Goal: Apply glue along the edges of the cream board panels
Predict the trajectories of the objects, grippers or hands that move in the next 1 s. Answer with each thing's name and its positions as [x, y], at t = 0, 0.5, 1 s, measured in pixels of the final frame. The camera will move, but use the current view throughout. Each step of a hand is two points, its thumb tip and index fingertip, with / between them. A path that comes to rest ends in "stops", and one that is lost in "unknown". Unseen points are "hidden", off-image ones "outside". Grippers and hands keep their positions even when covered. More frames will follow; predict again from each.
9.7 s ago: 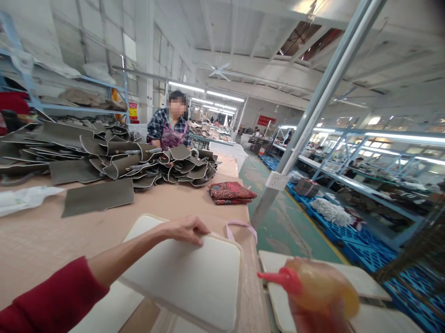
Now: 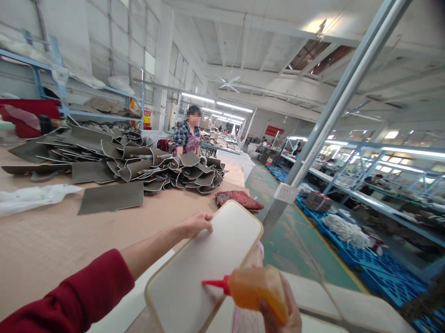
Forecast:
glue squeeze bottle with red nozzle: [254, 290] [290, 293] [333, 297]

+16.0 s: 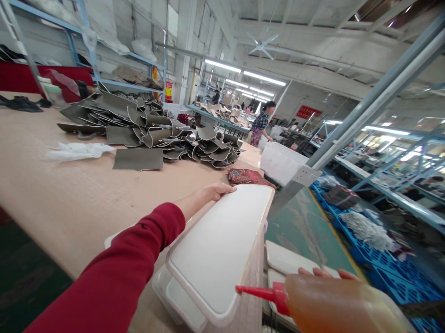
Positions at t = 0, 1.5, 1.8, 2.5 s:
glue squeeze bottle with red nozzle: [334, 307] hidden hidden [269, 262]
cream board panel: [221, 245] [226, 219] [230, 218] [245, 215]
left hand: [237, 192]/[237, 193] [211, 183]/[213, 184] [211, 181]/[213, 182] [210, 200]/[208, 196]

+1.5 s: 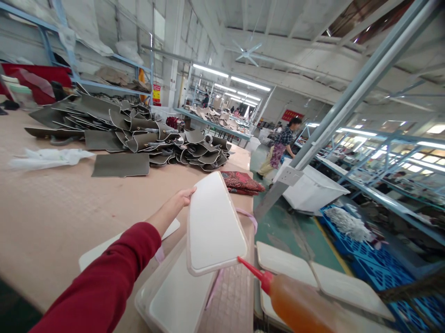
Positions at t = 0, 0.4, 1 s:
cream board panel: [214, 225] [218, 223] [233, 219]
left hand: [199, 188]/[201, 188] [199, 186]/[201, 187] [197, 206]/[195, 202]

